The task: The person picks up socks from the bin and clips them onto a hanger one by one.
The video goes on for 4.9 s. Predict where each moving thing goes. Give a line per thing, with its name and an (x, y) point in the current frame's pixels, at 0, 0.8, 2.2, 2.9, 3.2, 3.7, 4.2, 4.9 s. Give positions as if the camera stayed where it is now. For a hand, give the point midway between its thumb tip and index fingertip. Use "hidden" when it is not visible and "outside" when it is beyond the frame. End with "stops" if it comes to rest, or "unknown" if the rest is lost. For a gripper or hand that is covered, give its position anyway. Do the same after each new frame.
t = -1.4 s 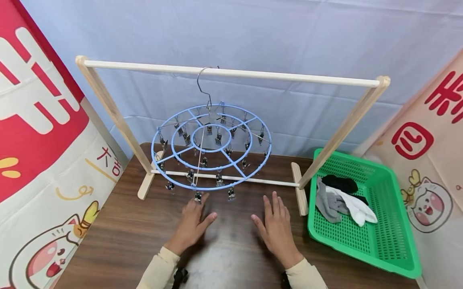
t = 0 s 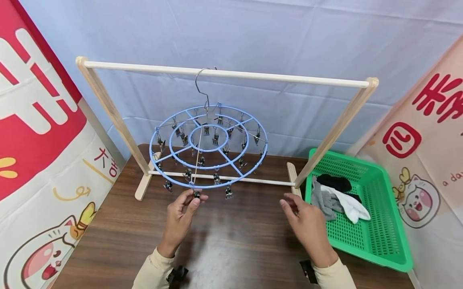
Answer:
gray sock: (320, 202) (320, 202) (319, 206) (320, 190) (323, 188) (329, 190) (305, 200) (258, 214)
right hand: (288, 198) (349, 176) (320, 190) (338, 181) (345, 177) (338, 171) (314, 180) (265, 203)

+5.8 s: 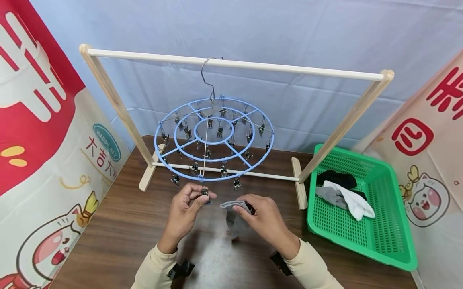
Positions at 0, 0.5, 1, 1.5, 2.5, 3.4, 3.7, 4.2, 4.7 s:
gray sock: (234, 218) (231, 217) (232, 216) (229, 216) (224, 218) (214, 218) (214, 214) (213, 210) (214, 208)
right hand: (239, 206) (235, 206) (234, 204) (230, 205) (225, 208) (280, 197) (307, 187) (331, 188) (338, 194)

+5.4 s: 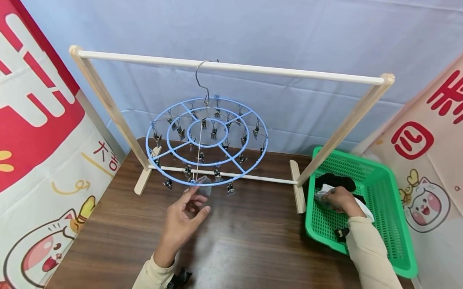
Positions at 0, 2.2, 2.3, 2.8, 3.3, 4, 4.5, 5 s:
gray sock: (325, 199) (319, 208) (319, 207) (324, 200) (330, 190) (261, 224) (245, 237) (241, 236)
left hand: (212, 197) (243, 201) (242, 202) (233, 204) (229, 203) stops
right hand: (329, 200) (326, 207) (326, 205) (339, 196) (346, 184) (275, 203) (254, 217) (249, 219)

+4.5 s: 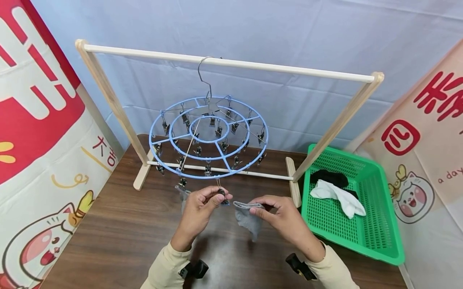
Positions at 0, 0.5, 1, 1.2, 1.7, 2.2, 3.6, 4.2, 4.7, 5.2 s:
gray sock: (248, 219) (244, 220) (241, 221) (238, 221) (233, 220) (230, 220) (215, 217) (208, 215) (206, 214) (200, 212)
white sock: (339, 197) (339, 197) (339, 197) (339, 197) (339, 197) (339, 197) (339, 197) (339, 197) (339, 197) (318, 183)
left hand: (231, 194) (229, 193) (230, 194) (229, 194) (229, 194) (229, 194) (217, 195) (208, 193) (204, 192) (195, 195)
right hand: (254, 208) (249, 209) (245, 208) (242, 207) (237, 206) (235, 206) (277, 198) (313, 182) (323, 183) (325, 183)

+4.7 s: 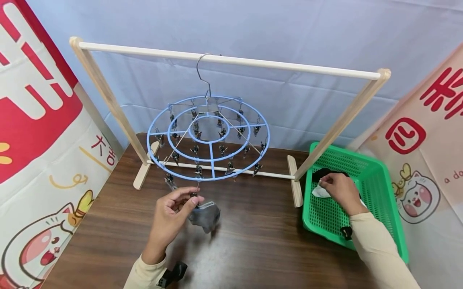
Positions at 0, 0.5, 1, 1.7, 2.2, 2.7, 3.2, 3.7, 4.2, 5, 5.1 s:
gray sock: (206, 217) (200, 214) (188, 207) (186, 206) (183, 204) (178, 203) (173, 198) (194, 184) stops
white sock: (321, 191) (321, 188) (320, 191) (321, 191) (326, 194) (320, 193) (323, 191) (323, 189) (318, 192) (301, 197) (299, 199)
left hand: (203, 194) (194, 197) (189, 194) (186, 191) (181, 188) (174, 184) (169, 181) (170, 177) (173, 177) (206, 190) (214, 191)
right hand: (325, 182) (327, 183) (327, 189) (328, 192) (330, 189) (329, 186) (333, 185) (333, 186) (325, 191) (310, 198) (307, 200)

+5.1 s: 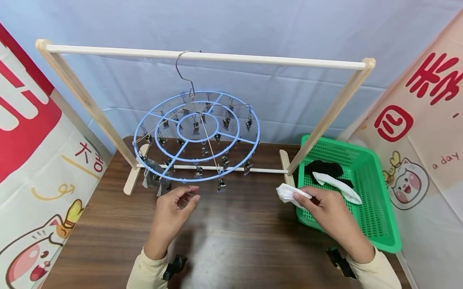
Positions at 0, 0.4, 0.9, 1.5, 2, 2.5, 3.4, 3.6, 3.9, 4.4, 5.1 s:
white sock: (291, 195) (281, 202) (271, 216) (256, 217) (247, 220) (237, 219) (233, 217) (231, 218) (229, 218) (225, 219) (225, 220)
left hand: (205, 193) (221, 189) (231, 184) (234, 185) (230, 188) (225, 186) (230, 191) (230, 191) stops
right hand: (299, 196) (289, 203) (278, 209) (263, 213) (252, 216) (244, 216) (240, 213) (238, 213) (236, 214) (233, 215) (233, 217)

